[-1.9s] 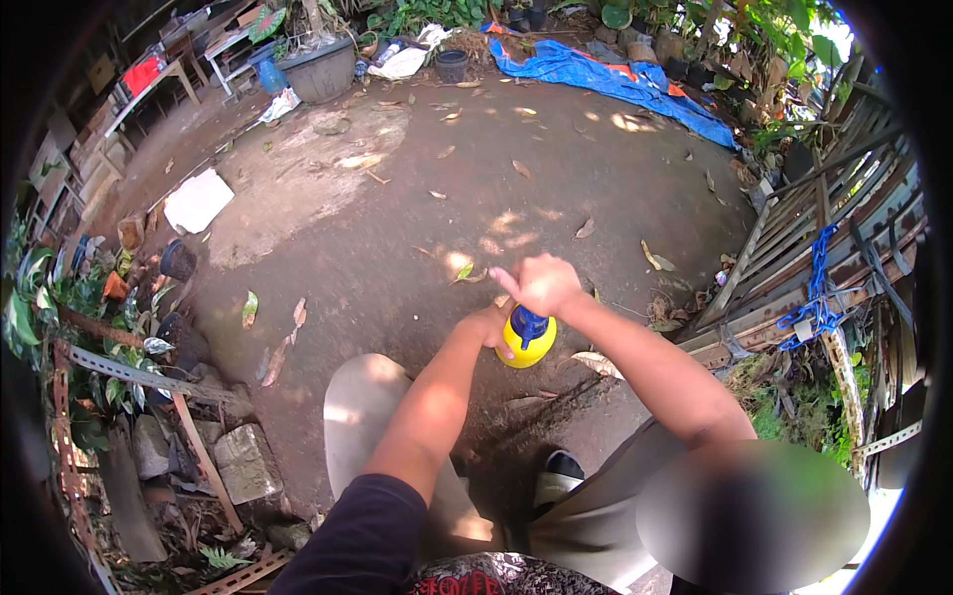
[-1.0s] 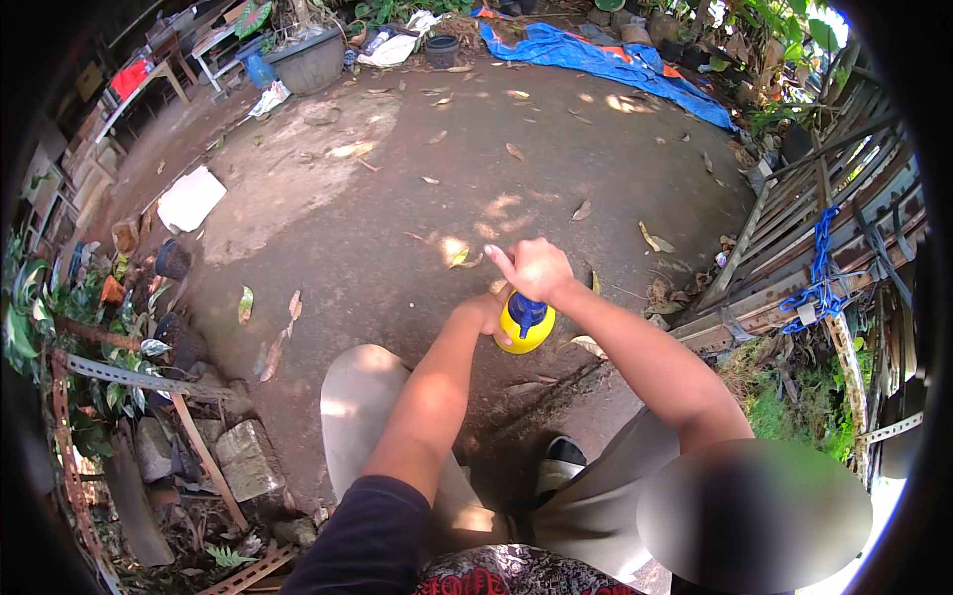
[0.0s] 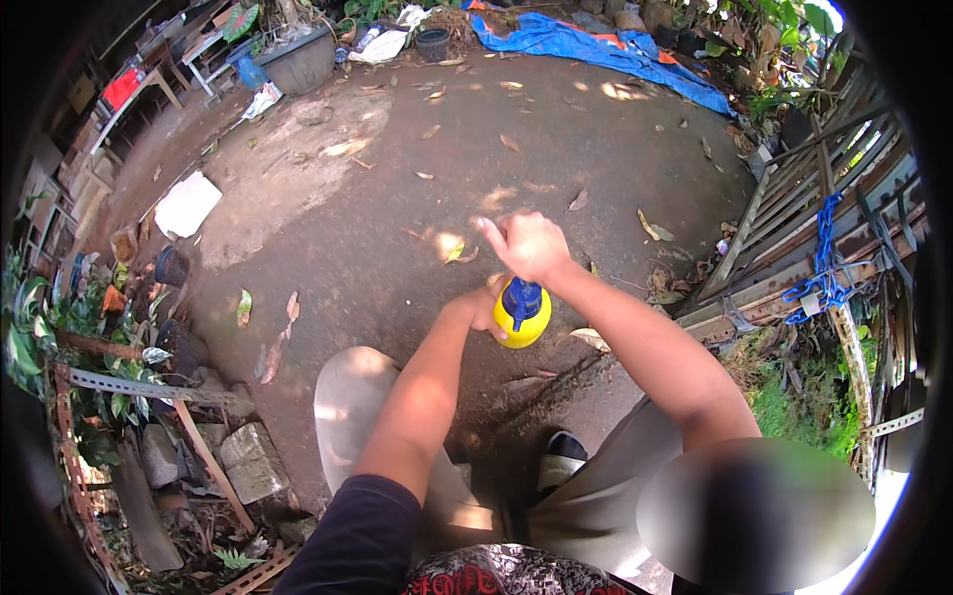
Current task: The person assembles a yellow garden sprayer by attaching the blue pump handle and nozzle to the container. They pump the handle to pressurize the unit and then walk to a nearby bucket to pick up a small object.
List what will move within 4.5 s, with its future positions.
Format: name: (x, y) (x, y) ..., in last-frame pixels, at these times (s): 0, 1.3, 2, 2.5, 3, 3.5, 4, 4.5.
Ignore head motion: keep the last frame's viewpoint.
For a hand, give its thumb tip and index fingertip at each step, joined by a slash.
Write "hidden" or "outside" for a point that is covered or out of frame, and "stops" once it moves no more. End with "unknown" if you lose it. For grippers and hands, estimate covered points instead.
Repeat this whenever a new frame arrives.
right hand: (485, 223)/(509, 249) (483, 246)/(511, 267) (471, 207)/(508, 234) (460, 188)/(500, 227) (463, 183)/(496, 230) (489, 194)/(515, 235) (498, 217)/(515, 251) (481, 184)/(500, 230)

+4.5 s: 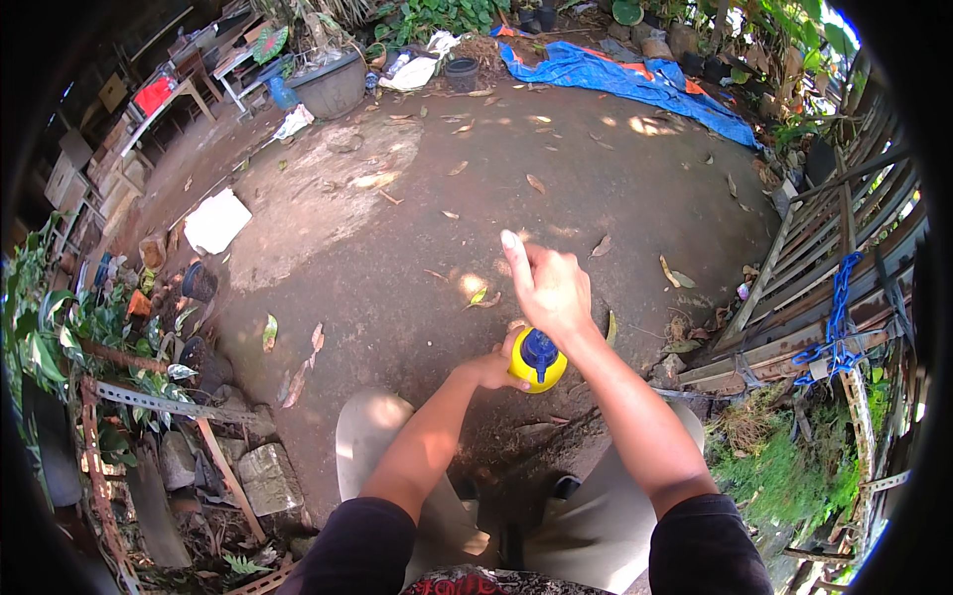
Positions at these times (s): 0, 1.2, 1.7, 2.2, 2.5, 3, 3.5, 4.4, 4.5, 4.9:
yellow garden sprayer with blue pump head: (538, 358) (549, 365) (541, 365) (548, 362) (530, 343) (530, 340) (532, 339) (526, 338) stops
small blue nozzle cap: hidden hidden hidden hidden (503, 307) (534, 297) (534, 297) (526, 296) stops
left hand: (529, 389)/(517, 331) (536, 385)/(535, 322) (522, 383)/(526, 326) (547, 387)/(545, 360) (499, 319)/(488, 302) (521, 299)/(531, 309) unknown
right hand: (508, 250)/(525, 290) (517, 282)/(539, 310) (507, 262)/(531, 303) (554, 292)/(557, 312) (559, 307)/(563, 320) (521, 353)/(515, 356) (525, 361)/(510, 352) (527, 361)/(523, 360) (528, 360)/(523, 360) (518, 360)/(515, 354)

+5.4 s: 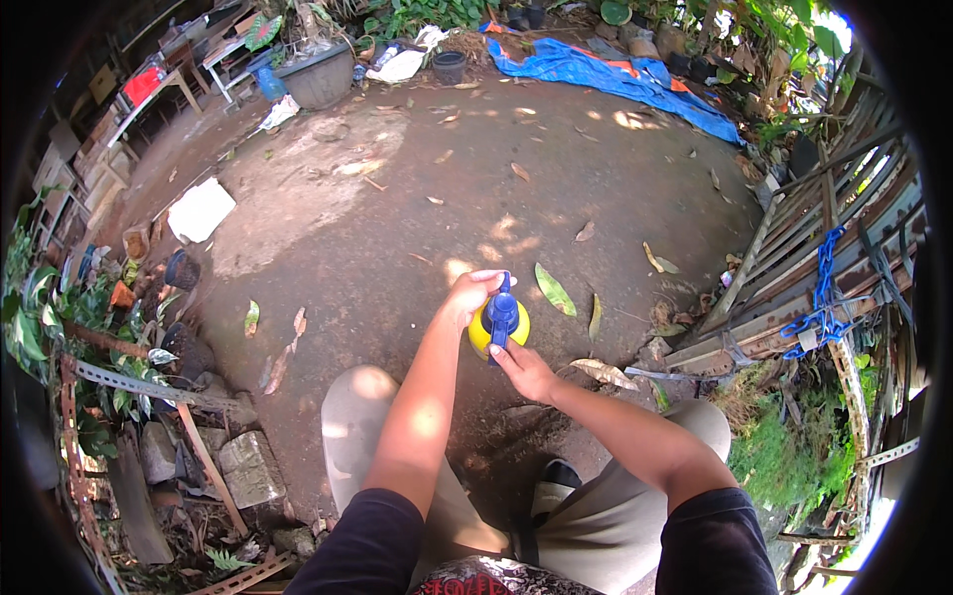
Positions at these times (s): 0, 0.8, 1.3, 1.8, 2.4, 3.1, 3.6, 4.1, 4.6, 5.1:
yellow garden sprayer with blue pump head: (500, 323) (524, 321) (531, 328) (533, 339) (524, 335) (520, 341) stops
small blue nozzle cap: (505, 280) (516, 273) (531, 291) (522, 316) (501, 310) (493, 318) (490, 317) (485, 313) (484, 318) (457, 315)
left hand: (502, 275)/(509, 274) (519, 278)/(527, 273) (531, 300)/(534, 285) (522, 323)/(520, 310) (490, 308)/(486, 308) (487, 330)/(484, 323) (490, 319)/(480, 308) (491, 306)/(487, 312) (492, 303)/(486, 322) (465, 313)/(473, 314)
right hand: (496, 349)/(497, 345) (563, 305)/(549, 317) (585, 286)/(574, 316) (574, 284)/(566, 311) (549, 280)/(545, 311) (544, 286)/(544, 320) stops

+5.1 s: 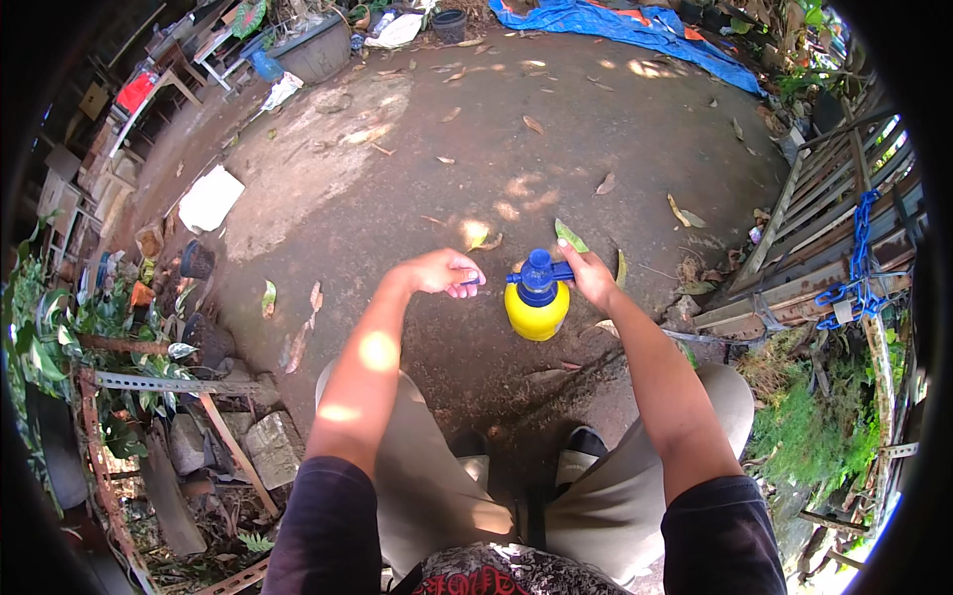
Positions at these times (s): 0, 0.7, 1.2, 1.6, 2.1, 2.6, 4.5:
yellow garden sprayer with blue pump head: (536, 302) (537, 299) (538, 301) (537, 300) (537, 302) (538, 306) (552, 280)
small blue nozzle cap: (472, 280) (480, 272) (461, 251) (498, 227) (517, 250) (549, 231) (504, 252)
left hand: (479, 277)/(488, 277) (464, 287)/(488, 259) (466, 266)/(472, 255) (478, 238)/(511, 214) (502, 259)/(530, 214) (555, 256)/(545, 183) (505, 267)/(507, 251)
right hand: (561, 241)/(569, 281) (562, 237)/(568, 277) (562, 238)/(569, 277) (563, 237)/(567, 276) (562, 240)/(567, 278) (563, 241)/(565, 278) (612, 241)/(605, 250)

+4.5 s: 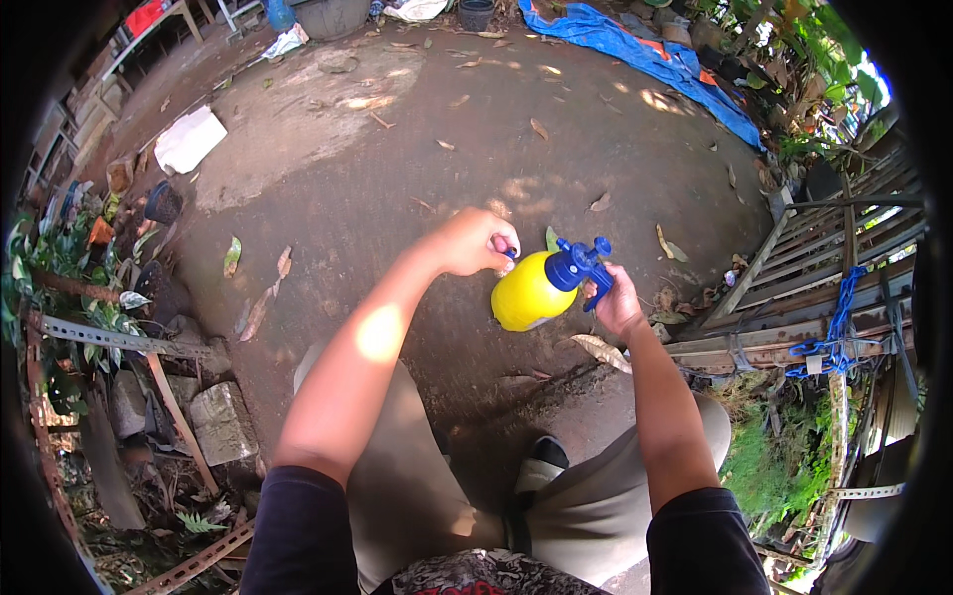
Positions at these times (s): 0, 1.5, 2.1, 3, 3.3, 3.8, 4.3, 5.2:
yellow garden sprayer with blue pump head: (542, 287) (517, 294) (523, 297) (512, 295) (522, 301) (525, 300) (527, 300) (546, 347)
small blue nozzle cap: (509, 251) (519, 254) (526, 262) (509, 261) (510, 271) hidden hidden (558, 310)
left hand: (508, 267)/(512, 251) (523, 262)/(521, 260) (534, 270)/(526, 265) (521, 274)/(512, 270) (520, 285)/(512, 279) (524, 279)/(516, 274) (520, 284)/(509, 276) (569, 324)/(572, 317)
right hand: (609, 260)/(599, 267) (547, 198)/(560, 231) (555, 214)/(564, 262) (574, 154)/(576, 225) (574, 246)/(568, 268) (546, 326)/(538, 333) (546, 324)/(539, 331) (637, 322)/(607, 335)

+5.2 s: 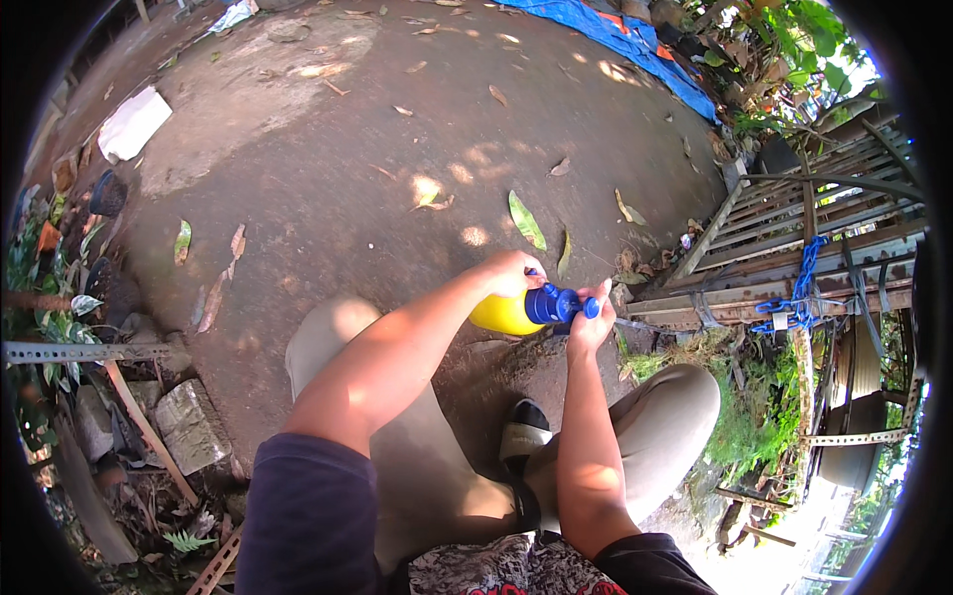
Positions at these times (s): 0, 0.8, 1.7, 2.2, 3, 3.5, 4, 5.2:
yellow garden sprayer with blue pump head: (521, 309) (532, 324) (530, 320) (527, 318) (526, 317) (540, 359) (555, 382) (590, 384)
left hand: (542, 286)/(543, 279) (549, 325)/(548, 323) (564, 326)/(562, 328) (565, 326)/(567, 325) (569, 330)/(568, 322) (597, 365)/(607, 351) (614, 364)/(617, 343) (649, 357)/(648, 332)
right hand: (611, 282)/(581, 295) (625, 297)/(602, 316) (625, 299)/(602, 317) (625, 303)/(604, 318) (631, 306)/(604, 328) (674, 289)/(632, 308) (669, 277)/(632, 304) (682, 280)/(632, 294)

